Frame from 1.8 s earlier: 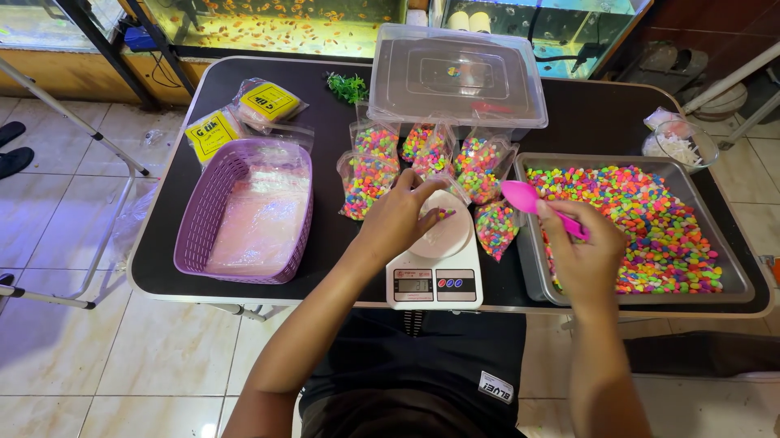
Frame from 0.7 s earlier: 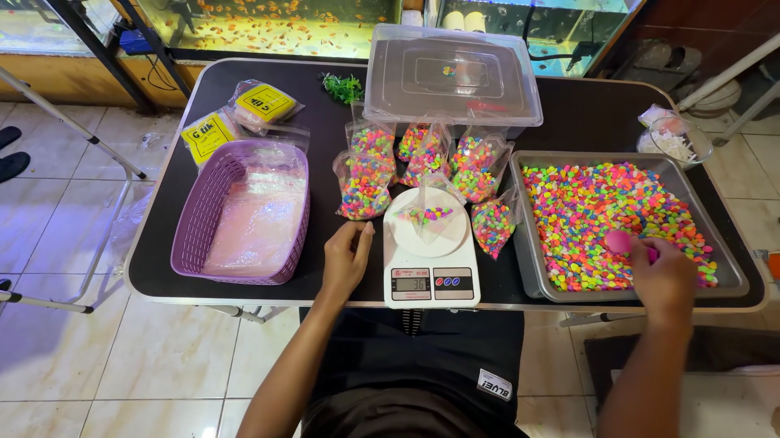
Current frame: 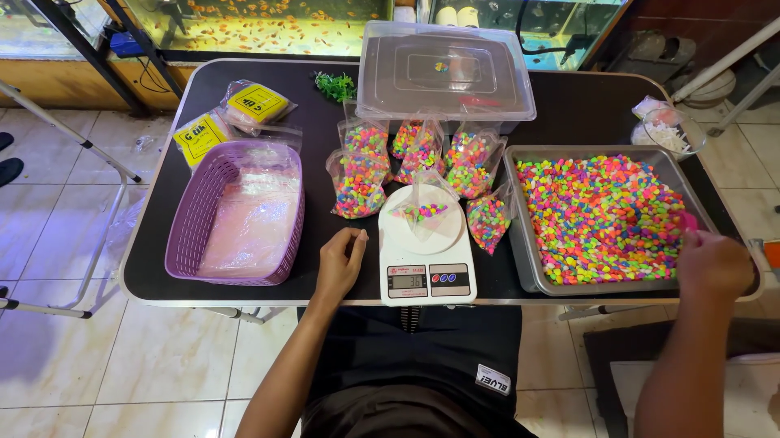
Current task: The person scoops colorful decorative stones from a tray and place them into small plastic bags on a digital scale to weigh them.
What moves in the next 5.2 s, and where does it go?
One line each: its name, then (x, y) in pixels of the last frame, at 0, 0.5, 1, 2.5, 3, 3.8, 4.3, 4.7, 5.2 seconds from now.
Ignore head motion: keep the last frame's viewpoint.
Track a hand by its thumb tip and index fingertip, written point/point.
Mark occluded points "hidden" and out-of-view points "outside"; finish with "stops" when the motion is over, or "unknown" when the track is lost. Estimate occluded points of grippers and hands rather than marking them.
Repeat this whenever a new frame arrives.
pink plastic spoon: (690, 224) (620, 234) (576, 214) (589, 216) (587, 215) stops
left hand: (364, 235)/(365, 242) (366, 236)/(366, 244) (366, 236)/(367, 245) (367, 239)/(366, 248) (367, 239)/(366, 248) (367, 239)/(367, 248) (367, 239)/(367, 247) (370, 240)/(364, 248) (371, 242)/(352, 259)
right hand: (691, 232)/(696, 238) (635, 231)/(641, 252) (575, 211)/(580, 235) (592, 215)/(594, 213) (593, 215)/(585, 224) (595, 213)/(592, 210) (583, 214)/(584, 209) (593, 211)/(592, 210) (589, 212)/(587, 235)

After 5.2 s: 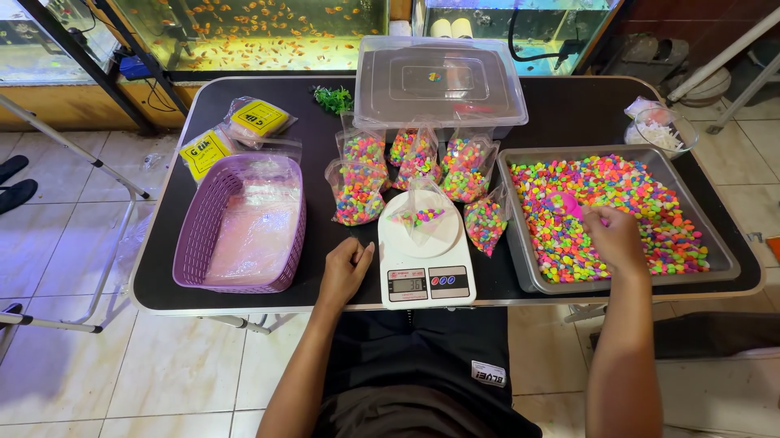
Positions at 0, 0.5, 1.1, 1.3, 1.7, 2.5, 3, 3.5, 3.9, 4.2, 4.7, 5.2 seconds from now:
pink plastic spoon: (578, 209) (581, 206) (484, 213) (453, 215) (433, 193) (575, 180) (576, 207) (573, 209) (574, 214) (571, 214) (570, 214) (563, 214)
right hand: (584, 210)/(583, 232) (589, 207)/(585, 225) (503, 215)/(492, 210) (462, 213)/(456, 216) (436, 202)/(447, 206) (583, 179)/(582, 181) (575, 205)/(577, 210) (579, 207)/(579, 209) (582, 213)/(581, 211) (582, 214)/(582, 206) (578, 211)/(595, 240) (574, 217)/(565, 229)

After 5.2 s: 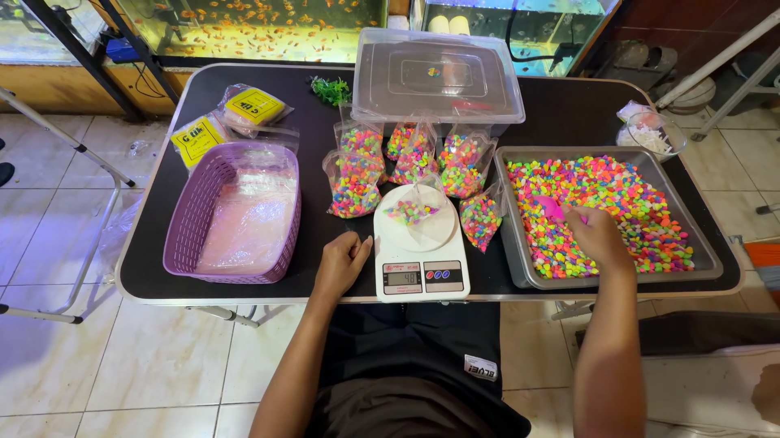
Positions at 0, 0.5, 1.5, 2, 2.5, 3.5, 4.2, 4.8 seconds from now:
pink plastic spoon: (557, 212) (560, 208) (588, 192) (544, 201) (462, 208) (465, 186) (447, 180) (442, 179)
left hand: (369, 240)/(351, 260) (368, 240)/(351, 260) (359, 233)/(342, 255) (361, 234)/(348, 256) (361, 235)/(349, 256) (362, 236)/(348, 256) (401, 225)/(386, 225) (431, 208)/(414, 201)
right hand: (568, 215)/(559, 227) (572, 213)/(566, 230) (601, 196)/(600, 222) (562, 206)/(553, 221) (475, 208)/(480, 233) (476, 185)/(492, 213) (452, 176)/(464, 187) (441, 179)/(451, 180)

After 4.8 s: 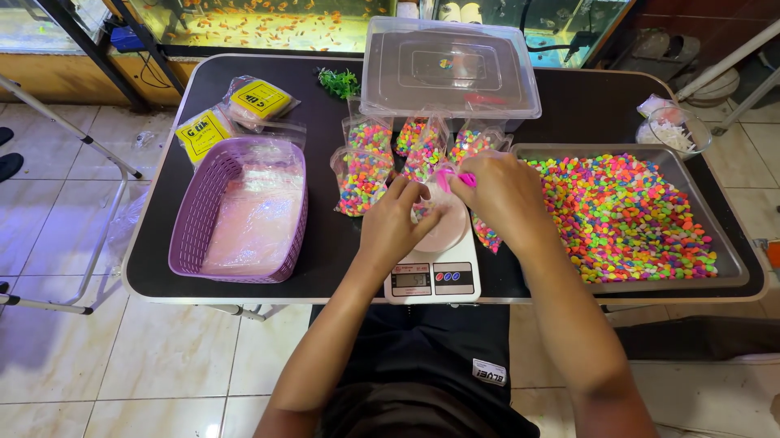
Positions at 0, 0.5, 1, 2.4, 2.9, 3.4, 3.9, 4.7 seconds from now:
pink plastic spoon: (455, 179) (454, 200) (475, 187) (603, 222) (613, 249) (598, 237) (599, 235) (591, 229)
left hand: (442, 209)/(425, 201) (414, 198)/(408, 200) (403, 187)/(397, 191) (409, 214)/(416, 212) (397, 225)/(424, 216) (382, 227)/(393, 222) (374, 234)/(363, 245) (374, 234)/(361, 247)
right hand: (453, 179)/(463, 181) (455, 197)/(467, 203) (477, 185)/(490, 193) (606, 219)/(624, 251) (620, 247)/(635, 274) (607, 235)/(620, 264) (606, 232)/(607, 262) (596, 225)/(595, 252)

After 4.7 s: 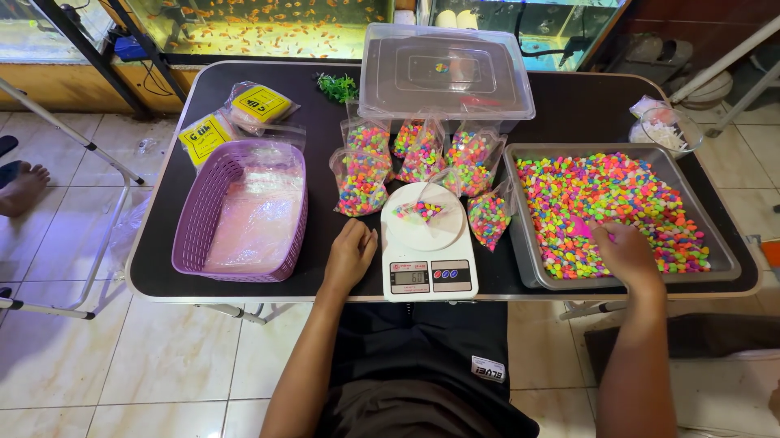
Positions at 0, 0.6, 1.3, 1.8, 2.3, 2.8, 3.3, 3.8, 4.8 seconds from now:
pink plastic spoon: (587, 227) (595, 223) (591, 218) (486, 208) (453, 193) (450, 193) (540, 211) (654, 269) (585, 243)
right hand: (592, 223)/(592, 250) (607, 223)/(617, 253) (607, 219)/(606, 248) (502, 203)/(499, 224) (461, 191)/(468, 206) (453, 198)/(462, 200) (552, 210)/(556, 208) (670, 254)/(688, 274) (587, 241)/(594, 262)

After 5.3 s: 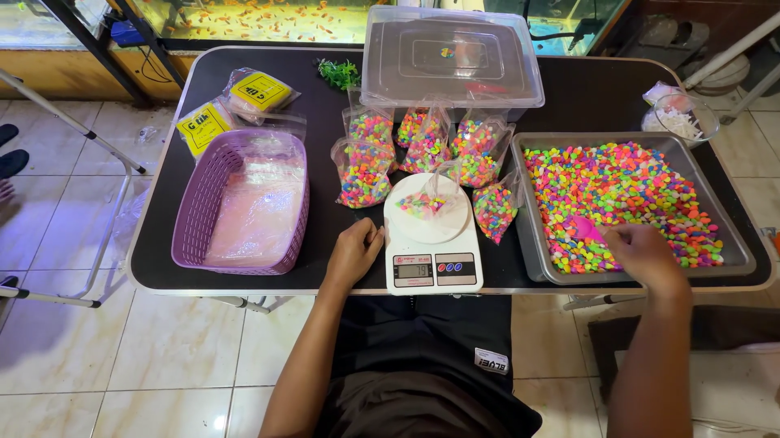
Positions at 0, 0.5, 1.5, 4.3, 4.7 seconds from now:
pink plastic spoon: (592, 231) (591, 226) (600, 200) (465, 193) (461, 193)
left hand: (382, 232)/(366, 243) (381, 232)/(366, 244) (372, 226)/(371, 219) unknown
right hand: (600, 231)/(604, 251) (597, 222)/(612, 252) (613, 200)/(608, 226) (473, 197)/(483, 191) (471, 206)/(472, 193)

